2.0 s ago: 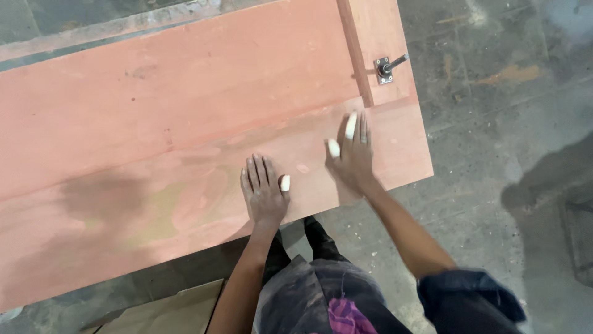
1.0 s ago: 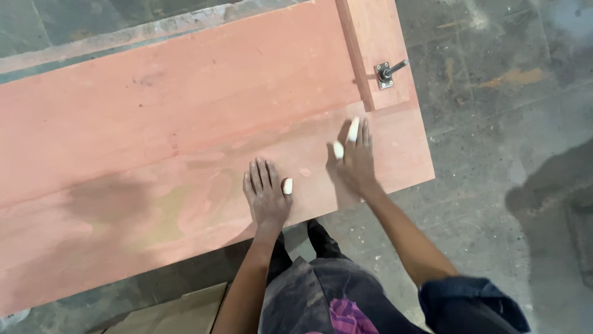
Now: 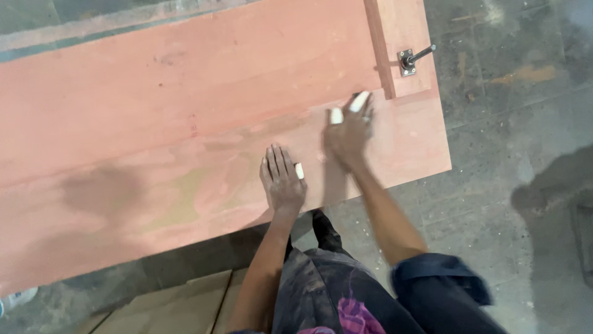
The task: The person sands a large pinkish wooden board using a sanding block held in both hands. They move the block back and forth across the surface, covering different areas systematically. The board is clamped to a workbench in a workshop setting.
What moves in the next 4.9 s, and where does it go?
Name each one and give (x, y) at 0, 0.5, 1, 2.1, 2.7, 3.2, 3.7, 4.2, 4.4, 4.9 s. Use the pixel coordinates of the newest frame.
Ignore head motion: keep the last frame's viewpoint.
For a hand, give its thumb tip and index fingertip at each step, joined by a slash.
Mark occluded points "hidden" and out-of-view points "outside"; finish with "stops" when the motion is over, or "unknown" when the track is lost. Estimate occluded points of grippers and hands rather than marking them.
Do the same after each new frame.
gray sanding block: (357, 106) (322, 134) (205, 148) (318, 121) (281, 125) (202, 155) (203, 151) (211, 146) (297, 147) (250, 133)
left hand: (296, 170)/(281, 149) (309, 177)/(311, 152) (285, 148)/(271, 127) (322, 142)/(307, 118) (300, 145)/(290, 120) (251, 161)/(231, 140) (273, 161)/(255, 141) (256, 150)/(236, 133) (286, 159)/(274, 136) (288, 148)/(272, 129)
right hand: (318, 117)/(349, 99) (355, 126)/(367, 101) (364, 127)/(381, 106) (364, 129)/(375, 113) (359, 141)/(365, 116) (355, 152)/(357, 123) (347, 141)/(352, 118) (346, 138)/(346, 110) (345, 136)/(348, 109) (353, 131)/(356, 108)

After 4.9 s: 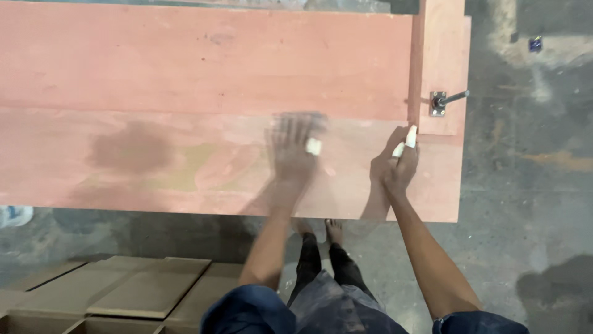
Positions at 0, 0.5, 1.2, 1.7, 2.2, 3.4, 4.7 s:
gray sanding block: (300, 123) (281, 116) (307, 130) (235, 138) (278, 185) (252, 214) (241, 183)
left hand: (330, 149)/(322, 126) (334, 138)/(321, 113) (322, 153)/(314, 127) (289, 153)/(265, 132) (291, 203)/(271, 184) (271, 227)/(244, 209) (276, 205)/(262, 181)
right hand: (396, 151)/(406, 131) (409, 146)/(417, 131) (412, 141)/(418, 124) (404, 137)/(414, 119) (393, 142)/(402, 119) (400, 137)/(405, 119) (356, 175)/(363, 154)

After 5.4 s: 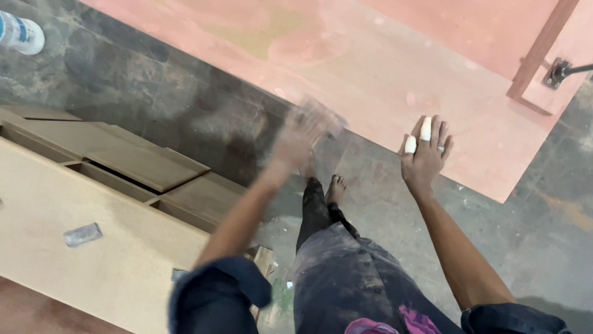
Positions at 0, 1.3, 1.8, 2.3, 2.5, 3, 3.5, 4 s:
gray sanding block: (322, 117) (305, 86) (276, 76) (281, 88) (333, 125) (369, 130) (345, 106) (348, 105)
left hand: (313, 133)/(323, 109) (325, 116)/(326, 86) (311, 113)/(306, 82) (309, 121)/(301, 86) (325, 139)/(325, 104) (360, 154)/(374, 127) (326, 124)/(327, 86) (341, 131)/(351, 101)
right hand: (408, 134)/(426, 114) (420, 133)/(440, 111) (417, 137)/(433, 115) (417, 137)/(434, 116) (416, 136)/(431, 116) (410, 137)/(428, 118) (401, 133)/(417, 113) (375, 148)/(381, 116)

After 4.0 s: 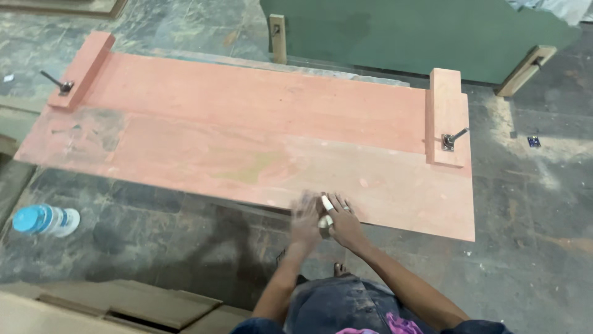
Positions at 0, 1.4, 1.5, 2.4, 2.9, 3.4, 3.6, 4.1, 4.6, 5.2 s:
gray sanding block: (310, 203) (263, 198) (261, 198) (257, 183) (289, 191) (306, 192) (271, 192) (273, 191) (359, 199) (411, 196)
left hand: (313, 222)/(311, 200) (287, 214)/(280, 195) (281, 213)/(275, 194) (274, 200)/(268, 181) (290, 207)/(286, 185) (294, 213)/(299, 191) (283, 210)/(284, 189) (291, 206)/(285, 185) (358, 219)/(367, 198) (342, 209)/(343, 186)
right hand: (340, 226)/(334, 203) (352, 215)/(357, 196) (350, 212)/(357, 194) (300, 214)/(303, 184) (312, 209)/(324, 185) (324, 215)/(338, 193) (328, 216)/(346, 198) (326, 226)/(335, 204) (356, 208)/(367, 197) (383, 200)/(403, 196)

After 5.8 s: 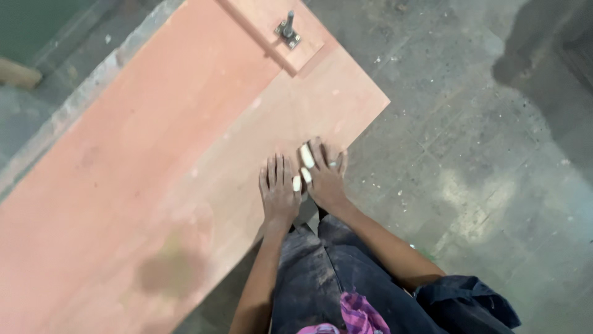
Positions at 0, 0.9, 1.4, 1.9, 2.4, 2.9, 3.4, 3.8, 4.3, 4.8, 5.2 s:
gray sanding block: (316, 153) (317, 147) (336, 116) (304, 159) (331, 96) (317, 115) (327, 98) (314, 124) (274, 122) (292, 93) (274, 116)
left hand: (297, 180)/(284, 157) (307, 129)/(312, 104) (304, 125)/(311, 104) (303, 120)/(306, 97) (300, 118)/(302, 95) (298, 112)/(301, 90) (300, 113)/(300, 88) (295, 112)/(295, 91) (256, 165)/(243, 147) (263, 154)/(245, 136) (266, 151)/(246, 135)
right hand: (307, 170)/(310, 145) (305, 138)/(329, 123) (305, 137)/(323, 120) (290, 152)/(308, 137) (303, 115)/(326, 94) (301, 111)/(327, 89) (304, 109)/(329, 87) (296, 127)/(314, 103) (272, 134)/(280, 123) (275, 118)/(283, 90) (275, 122)/(275, 94)

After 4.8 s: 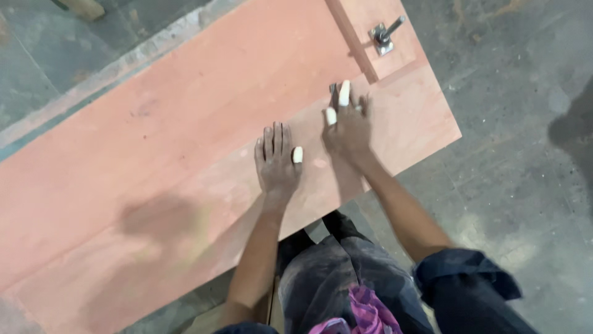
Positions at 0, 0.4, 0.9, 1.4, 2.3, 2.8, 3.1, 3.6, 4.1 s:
gray sanding block: (342, 96) (318, 114) (345, 96) (329, 111) (282, 135) (229, 156) (231, 155) (243, 155) (289, 180)
left hand: (294, 150)/(281, 127) (298, 147)/(283, 126) (299, 147)/(285, 126) (299, 147)/(285, 125) (242, 173)/(228, 156) (227, 177)/(209, 163) (224, 177)/(204, 163) (226, 176)/(208, 161) (233, 174)/(216, 160)
right hand: (317, 117)/(333, 90) (316, 120)/(325, 92) (322, 117)/(339, 87) (314, 125)/(326, 94) (272, 146)/(285, 114) (246, 174)/(239, 142) (245, 175)/(233, 151) (246, 174)/(241, 144) (289, 188)/(286, 157)

